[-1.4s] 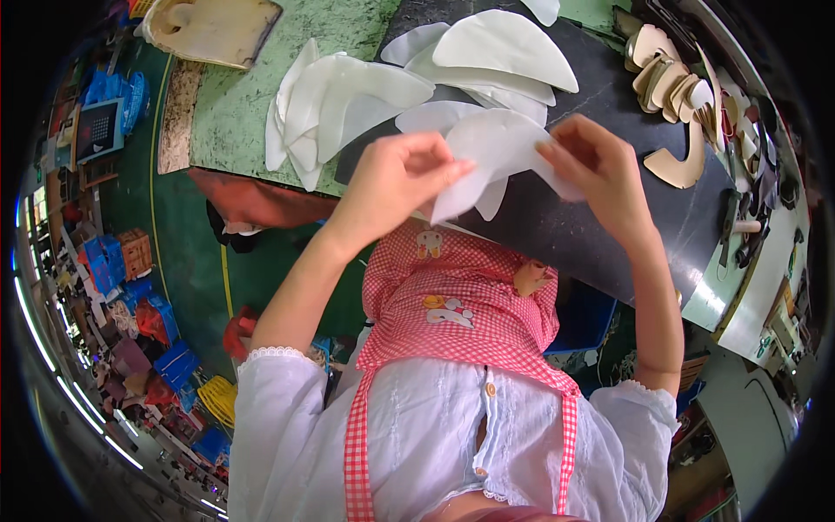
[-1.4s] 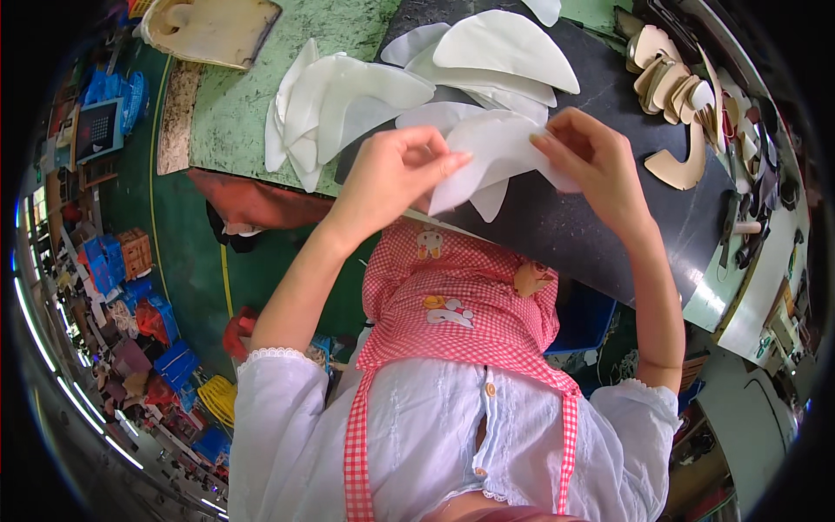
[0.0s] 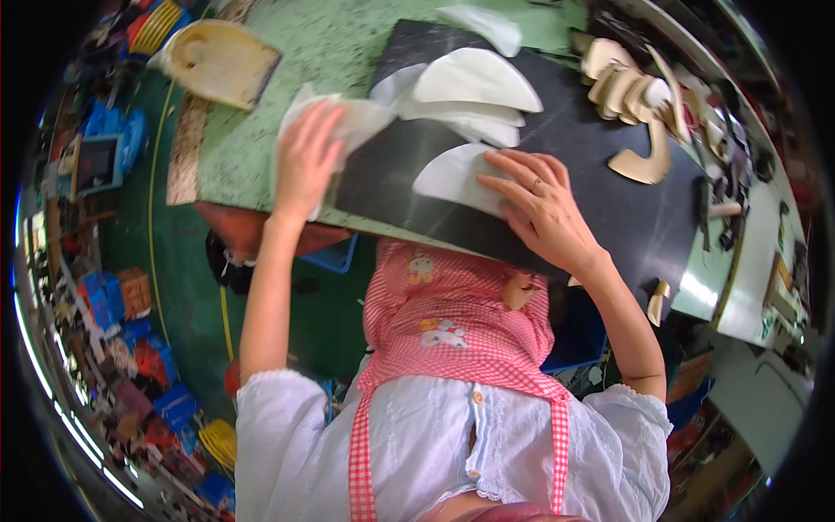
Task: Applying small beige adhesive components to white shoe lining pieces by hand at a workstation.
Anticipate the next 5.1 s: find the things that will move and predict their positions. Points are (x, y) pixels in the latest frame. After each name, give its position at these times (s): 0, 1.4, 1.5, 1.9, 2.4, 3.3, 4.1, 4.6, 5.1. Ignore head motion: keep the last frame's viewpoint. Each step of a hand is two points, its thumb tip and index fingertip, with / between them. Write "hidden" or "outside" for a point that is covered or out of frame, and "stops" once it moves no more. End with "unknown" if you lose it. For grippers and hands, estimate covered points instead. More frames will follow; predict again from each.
white half-moon shoe lining: (466, 176) (508, 190) (508, 190) (508, 190) (508, 190) (508, 190) (507, 171) (474, 192) (487, 192)
curved beige-backed adhesive strip: (648, 164) (534, 152) (521, 148) (569, 210) (504, 280) (504, 178) (506, 161) hidden hidden
curved beige-backed adhesive strip: hidden (641, 167) (641, 167) (641, 167) (641, 167) (641, 167) (641, 167) (643, 160) (670, 161)
left hand: (341, 141)/(340, 108) (563, 229)/(552, 226) (570, 224)/(557, 220) (565, 248)/(565, 238) (448, 273)/(501, 277) (473, 185)/(459, 191) (456, 198)/(437, 198) (498, 226)/(497, 207) (525, 252)/(548, 215)
right hand: (513, 204)/(495, 178) (573, 234)/(576, 220) (575, 229)/(580, 216) (586, 245)/(586, 236) (606, 281)/(618, 267) (538, 181)/(543, 179) (569, 177)/(568, 168) (617, 163)/(620, 159) (680, 173)/(688, 169)

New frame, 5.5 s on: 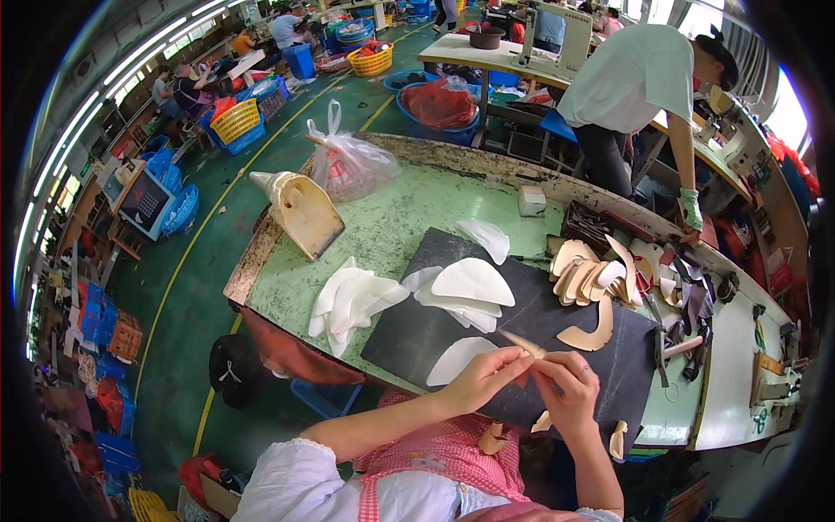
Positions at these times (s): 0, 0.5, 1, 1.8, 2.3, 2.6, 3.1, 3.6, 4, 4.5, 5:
white half-moon shoe lining: (465, 360) (465, 360) (465, 360) (465, 360) (465, 360) (465, 360) (470, 365) (372, 294) (373, 307) stops
curved beige-backed adhesive strip: (532, 350) (522, 332) (534, 382) (457, 424) (476, 352) (472, 354) (472, 354) (376, 282) (367, 296) stops
curved beige-backed adhesive strip: (594, 338) (594, 338) (594, 338) (594, 338) (594, 338) (594, 338) (594, 338) (589, 322) (600, 328) (553, 337) (515, 342)
bunch of white shoe linings: (472, 282) (472, 282) (472, 282) (472, 282) (472, 282) (472, 282) (472, 282) (472, 282) (485, 275) (479, 308) (479, 308)
left hand: (526, 365)/(522, 376) (524, 379)/(519, 373) (500, 395)/(523, 376) (423, 422)/(462, 422) (408, 313)/(459, 367) (449, 360)/(440, 366) (443, 358)/(427, 347) (395, 297)/(386, 261) (474, 292)/(482, 281) (504, 392)/(503, 373) (520, 390)/(516, 385)
right hand: (541, 370)/(540, 361) (532, 381)/(533, 371) (575, 368)/(571, 371) (557, 406)/(566, 384) (503, 362)/(509, 364) (497, 354)/(504, 356) (491, 353)/(503, 352) (569, 336)/(572, 322) (574, 338)/(576, 335) (554, 357)/(558, 350) (534, 386)/(534, 378)

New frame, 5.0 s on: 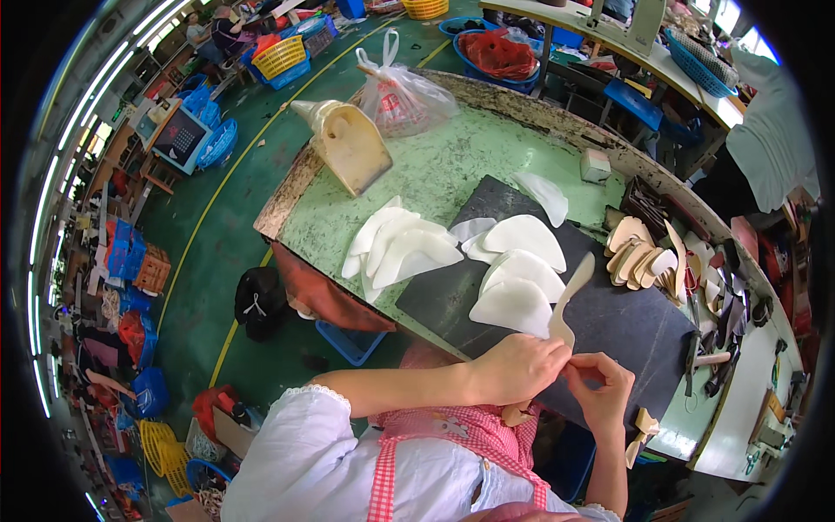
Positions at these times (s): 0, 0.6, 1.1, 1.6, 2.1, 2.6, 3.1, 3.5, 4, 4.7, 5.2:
curved beige-backed adhesive strip: (561, 317) (589, 353) (503, 390) (508, 400) (520, 299) (517, 296) (533, 300) (527, 301) hidden hidden hidden
white half-moon shoe lining: (514, 307) (514, 307) (514, 307) (514, 307) (514, 307) (514, 307) (529, 309) (515, 312) (529, 340) (545, 346) (546, 345)
curved beige-backed adhesive strip: hidden hidden hidden (670, 257) (670, 257) (670, 257) (670, 257) (670, 257) (678, 276) (595, 330) (565, 320)
curled beige backing paper: hidden (615, 341) (557, 398) (567, 396) stops
left hand: (558, 370)/(554, 364) (550, 363)/(558, 359) (473, 381)/(509, 393) (466, 386)/(508, 397) (461, 242)/(504, 303) (493, 298)/(484, 301) (488, 302)/(475, 283) (484, 324)/(464, 326) (515, 384)/(517, 379) (565, 380)/(559, 361) (562, 364)/(553, 366)
right hand: (571, 368)/(573, 360) (619, 337)/(607, 328) (560, 402)/(574, 374) (557, 400)/(570, 373) (546, 320)/(551, 320) (537, 306)/(545, 308) (559, 316)/(567, 315) (640, 295)/(636, 285) (683, 301)/(685, 298) (605, 352)/(611, 341) (574, 371)/(575, 358)

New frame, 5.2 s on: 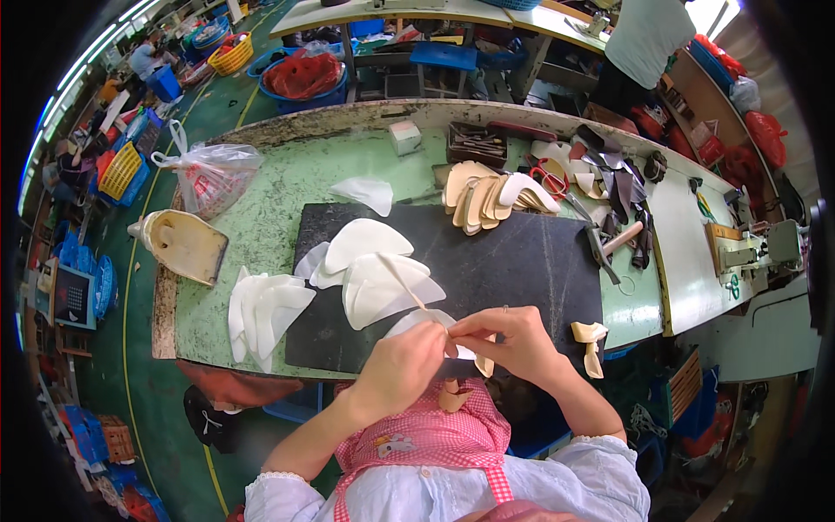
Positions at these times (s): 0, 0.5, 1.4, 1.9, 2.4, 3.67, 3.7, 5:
white half-moon shoe lining: (425, 328) (425, 328) (425, 328) (425, 328) (425, 328) (425, 343) (425, 339) (299, 309)
curved beige-backed adhesive strip: (420, 305) (462, 332) (430, 390) (435, 402) (424, 406) (427, 330) (427, 327) (290, 298)
left hand: (445, 344)/(442, 348) (466, 358)/(451, 370) (381, 388)/(426, 376) (390, 396)/(431, 382) (384, 406)/(427, 395) (397, 339)/(378, 332) (400, 338)/(381, 330) (415, 376)/(425, 335)
right hand: (464, 342)/(457, 331) (477, 357)/(471, 350) (491, 392)/(497, 360) (475, 386)/(484, 346) (495, 413)/(495, 358) (449, 334)/(457, 330) (448, 333)/(455, 328) (521, 282)/(527, 244)

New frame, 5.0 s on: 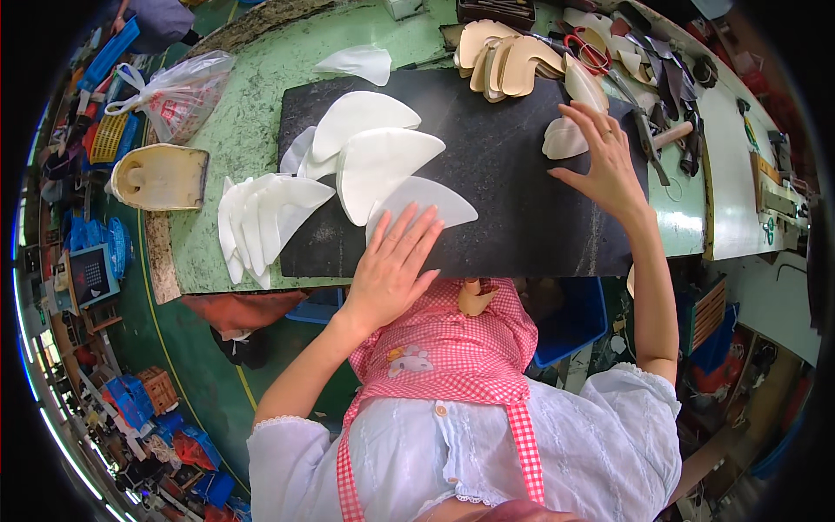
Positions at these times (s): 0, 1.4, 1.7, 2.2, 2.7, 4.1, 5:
white half-moon shoe lining: (424, 205) (424, 222) stops
curved beige-backed adhesive strip: (577, 117) (537, 154) (537, 128) (460, 151) (421, 182) (453, 330) (454, 259)
left hand: (432, 272)/(441, 222) (433, 275)/(446, 233) (441, 275)/(453, 238) (449, 208)/(467, 235) (466, 235)/(454, 234) (390, 328)/(438, 318) (440, 262)/(442, 249)
right hand: (557, 161)/(565, 115) (567, 129)/(574, 105) (515, 139)/(522, 133) (491, 216)/(474, 202) (480, 234)/(479, 217) (489, 246)/(487, 235) (497, 224)/(493, 208)

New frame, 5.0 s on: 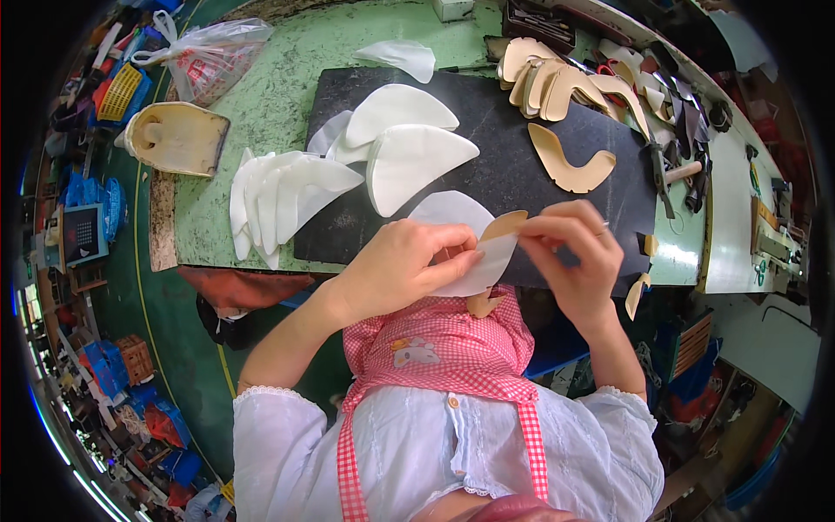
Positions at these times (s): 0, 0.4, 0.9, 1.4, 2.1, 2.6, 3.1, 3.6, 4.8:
white half-moon shoe lining: (451, 215) (451, 215) (451, 215) (451, 215) (451, 215) (447, 226) (437, 214) (450, 227) (469, 240)
curved beige-backed adhesive strip: (480, 261) (474, 273) (468, 302) (443, 294) (448, 210) (447, 209) (419, 200) (447, 215) hidden
curved beige-backed adhesive strip: (570, 172) (570, 172) (570, 172) (570, 172) (570, 172) (570, 172) (570, 172) (565, 149) (587, 145)
left hand: (469, 263)/(470, 250) (472, 277)/(476, 261) (468, 299)/(469, 311) (461, 277)/(480, 288) (413, 226)/(409, 240) (412, 231)/(383, 235) (384, 234)/(381, 235) (472, 252)/(441, 259) (480, 265)/(487, 236)
right hand: (527, 233)/(528, 218) (499, 262)/(499, 249) (548, 309)/(550, 269) (491, 285)/(501, 258) (481, 211)/(494, 212) (481, 208)/(493, 205) (511, 191)/(488, 184) (536, 150)/(555, 130) (571, 156)/(566, 144)

